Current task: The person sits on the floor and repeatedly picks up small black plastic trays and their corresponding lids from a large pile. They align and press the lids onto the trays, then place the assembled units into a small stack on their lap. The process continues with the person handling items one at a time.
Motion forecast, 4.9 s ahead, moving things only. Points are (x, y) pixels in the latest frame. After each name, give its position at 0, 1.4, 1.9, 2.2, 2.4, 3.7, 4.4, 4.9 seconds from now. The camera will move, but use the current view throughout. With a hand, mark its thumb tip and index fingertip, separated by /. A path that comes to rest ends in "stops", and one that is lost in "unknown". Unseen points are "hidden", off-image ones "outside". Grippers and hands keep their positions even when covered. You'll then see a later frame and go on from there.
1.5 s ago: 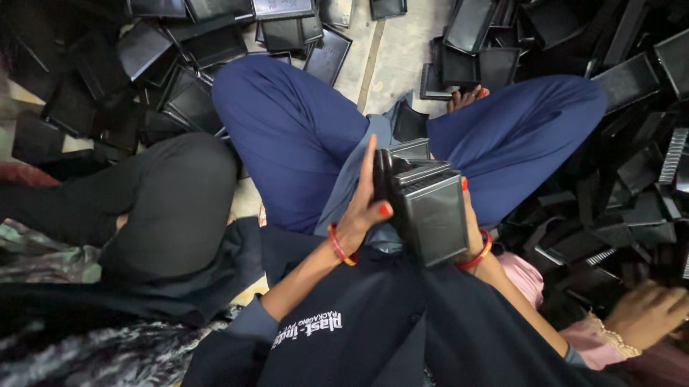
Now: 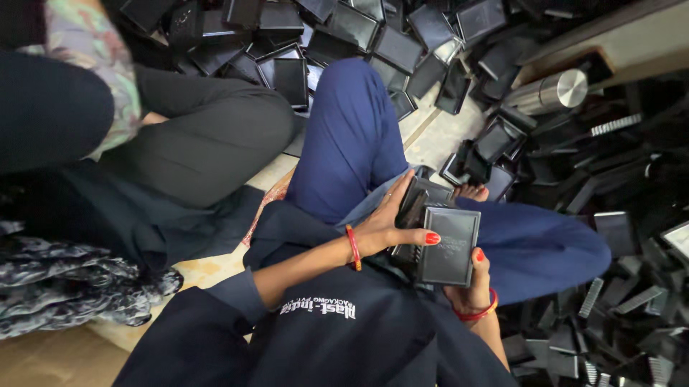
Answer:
stack of black plastic cases: (439, 239) (172, 297) hidden hidden hidden hidden hidden hidden
black plastic lid: hidden hidden hidden hidden hidden (467, 80) (450, 90) (480, 160)
left hand: (430, 241)/(408, 170) (139, 363)/(76, 350) outside unknown
right hand: (480, 250)/(446, 229) (195, 257)/(181, 268) (250, 210)/(204, 183) (323, 156)/(300, 139) (346, 161)/(327, 141) (383, 164)/(383, 139) (440, 100)/(453, 91) (506, 147)/(475, 126)

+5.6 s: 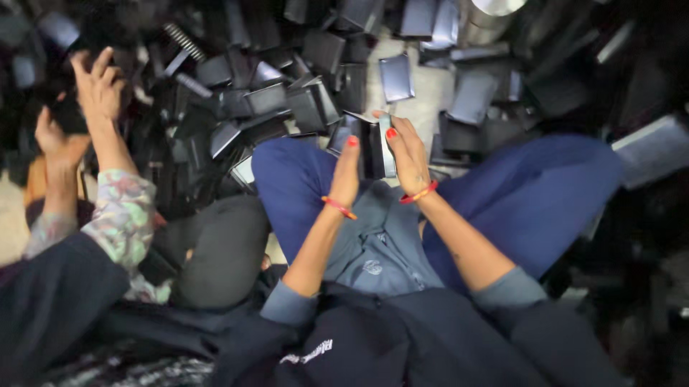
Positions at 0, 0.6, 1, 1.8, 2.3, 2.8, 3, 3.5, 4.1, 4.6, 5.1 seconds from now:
black plastic lid: (385, 145) (387, 155) (395, 156) (403, 128) (403, 128) (403, 128) (403, 128) (403, 128) (403, 128) hidden hidden
black plastic tray: (362, 145) (381, 160) (394, 161) hidden hidden hidden hidden hidden hidden hidden hidden
black plastic lid: hidden (304, 110) (304, 110) (322, 98) (385, 130) (381, 138) (388, 131) (383, 149) (375, 169) (405, 129) (406, 137)
black plastic tray: hidden hidden hidden (307, 98) (346, 135) (368, 137) (363, 137) (377, 149) (377, 172) (413, 133) hidden
black plastic tray: (342, 135) (342, 135) (342, 135) (342, 135) (342, 135) (342, 135) (342, 135) (342, 135) (342, 135) (342, 135) (374, 130)
left hand: (350, 138)/(358, 130) (398, 176)/(384, 144) (397, 170)/(390, 152) (335, 113)/(294, 72) (332, 136)/(347, 117) (366, 143)/(360, 116) (360, 142)/(356, 114) (399, 164)/(368, 127) (379, 174)/(371, 159) (377, 139)/(368, 125) (378, 141)/(380, 141)
right hand: (389, 134)/(379, 116) (385, 137)/(391, 128) (401, 122)/(424, 139) (338, 112)/(345, 106) (407, 116)/(391, 100) (382, 130)/(382, 109) (390, 126)/(384, 107) (384, 137)/(372, 110) (382, 132)/(392, 138) (429, 105)/(429, 102) (419, 104)/(427, 96)

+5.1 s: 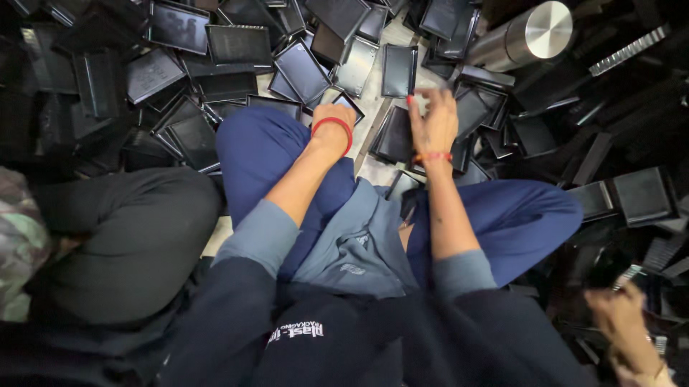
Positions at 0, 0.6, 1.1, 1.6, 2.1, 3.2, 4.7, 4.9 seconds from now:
black plastic tray: (344, 110) (360, 99) (355, 106) (364, 100) (372, 104) hidden hidden hidden
black plastic lid: (399, 71) (405, 64) (367, 117) (388, 105) (380, 103) (407, 135) stops
black plastic tray: (356, 67) (356, 67) (356, 67) (356, 67) (356, 67) (360, 60) (349, 132) (354, 162)
left hand: (344, 122)/(345, 123) (356, 107)/(347, 69) (354, 103)/(362, 73) (345, 95)/(357, 90) (369, 110)/(373, 85) (370, 90)/(353, 73) (355, 147)/(343, 118) (355, 156)/(345, 115)
right hand: (409, 101)/(418, 95) (420, 67)/(436, 45) (361, 128)/(378, 110) (390, 96)/(399, 67) (374, 105)/(389, 74) (424, 117)/(433, 103) (361, 143)/(374, 94) (362, 139)/(376, 96)

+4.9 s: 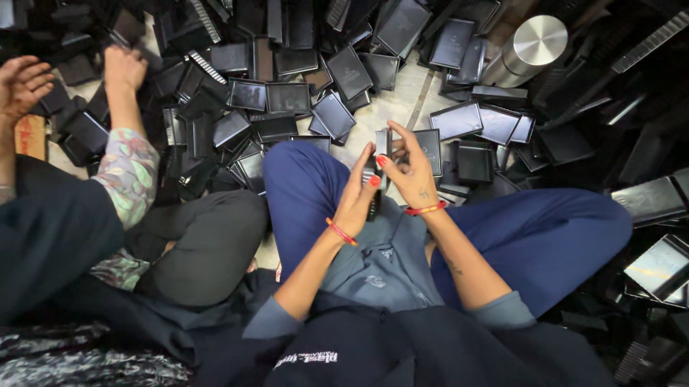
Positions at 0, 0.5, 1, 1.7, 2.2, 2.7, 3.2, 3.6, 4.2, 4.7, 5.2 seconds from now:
black plastic tray: (371, 181) (358, 171) (359, 172) (392, 161) hidden hidden hidden hidden hidden hidden hidden
black plastic lid: (383, 151) (376, 172) (366, 170) (395, 157) (421, 154) stops
black plastic lid: (349, 72) (349, 72) (349, 72) (349, 72) (349, 72) (342, 69) (445, 118) (454, 121) (435, 126) (431, 124) (407, 135)
black plastic tray: hidden hidden hidden hidden hidden hidden hidden hidden outside (311, 22) (395, 150)
left hand: (372, 176)/(366, 143) (342, 152)/(350, 132) (349, 155)/(347, 134) (390, 179)/(384, 158) (376, 118)/(354, 89) (355, 79)/(328, 50) (426, 149)/(429, 112) (351, 34)/(347, 11) outside (300, 59)/(287, 44) (393, 194)/(383, 147)
right hand: (382, 163)/(392, 125) (374, 162)/(371, 137) (364, 174)/(363, 144) (399, 139)/(401, 135) (423, 136)/(432, 123) (433, 128)/(442, 110) (456, 124)/(460, 98) (463, 123)/(442, 100) (432, 131)/(442, 103) (426, 130)/(446, 93) (409, 139)/(402, 114)

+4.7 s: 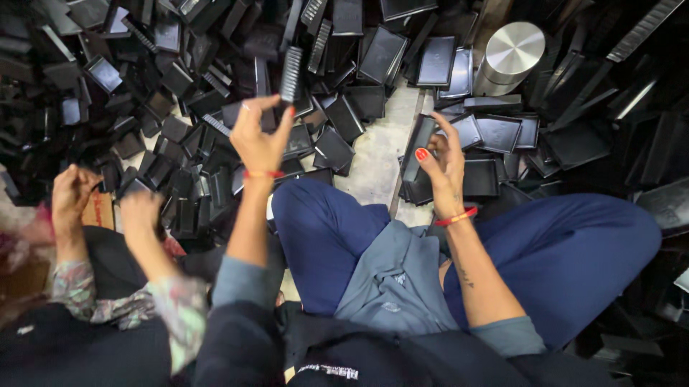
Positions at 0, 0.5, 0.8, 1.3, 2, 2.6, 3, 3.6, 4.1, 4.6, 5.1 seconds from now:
black plastic lid: (419, 148) (401, 162) (387, 174) (371, 188) (365, 200) (378, 182) (429, 157) (423, 176) (416, 180) stops
black plastic tray: (292, 75) (387, 179) (350, 177) (360, 184) (358, 198) (377, 184) (430, 159) hidden hidden hidden hidden
black plastic tray: hidden hidden hidden (332, 146) (332, 146) (332, 146) (332, 146) (332, 146) (325, 144) (334, 160) (333, 159)
left hand: (288, 109)/(274, 100) (394, 222)/(375, 178) (360, 190)/(337, 155) (356, 188)/(346, 160) (354, 196)/(345, 170) (377, 207)/(366, 178) (398, 177)/(391, 155) (373, 158)/(353, 140) (339, 158)/(328, 144) (335, 160)/(332, 151) (363, 119)/(357, 107)
right hand: (416, 154)/(434, 113) (404, 164)/(397, 139) (397, 170)/(386, 144) (375, 191)/(368, 153) (369, 205)/(363, 165) (381, 185)/(389, 147) (432, 142)/(436, 128) (440, 153)/(450, 140) (410, 156)/(409, 145) (402, 160)/(401, 142) (437, 149)/(447, 115)

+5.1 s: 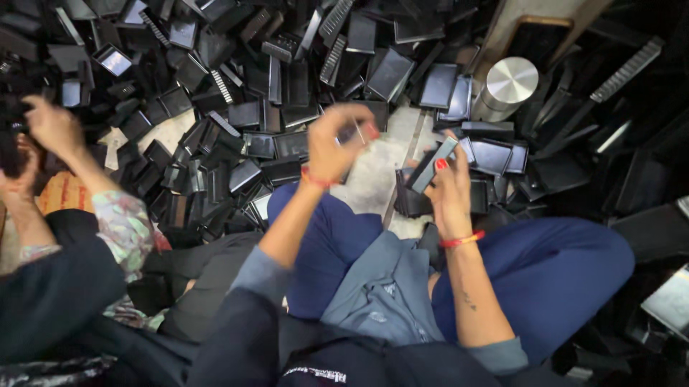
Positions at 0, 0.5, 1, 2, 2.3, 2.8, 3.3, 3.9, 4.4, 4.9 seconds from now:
black plastic lid: (433, 164) (438, 160) (423, 164) (391, 184) (391, 183) (388, 176) (420, 173) (420, 177) (423, 176) (426, 180)
black plastic tray: hidden hidden (312, 77) (375, 179) (381, 180) (388, 181) (420, 179) hidden hidden hidden
left hand: (369, 129)/(364, 117) (347, 98)/(328, 88) (320, 85)/(323, 89) (371, 192)/(368, 167) (376, 195)/(369, 169) (374, 200)/(370, 178) (406, 195)/(397, 182) (407, 177)/(399, 167) (412, 173)/(422, 176) (415, 176)/(425, 176)
right hand: (437, 164)/(447, 134) (426, 170)/(454, 140) (426, 168)/(440, 135) (394, 185)/(397, 153) (392, 187)/(397, 155) (395, 177)/(395, 155) (425, 167)/(439, 154) (423, 179)/(431, 166) (435, 174)/(421, 169) (432, 181)/(424, 178)

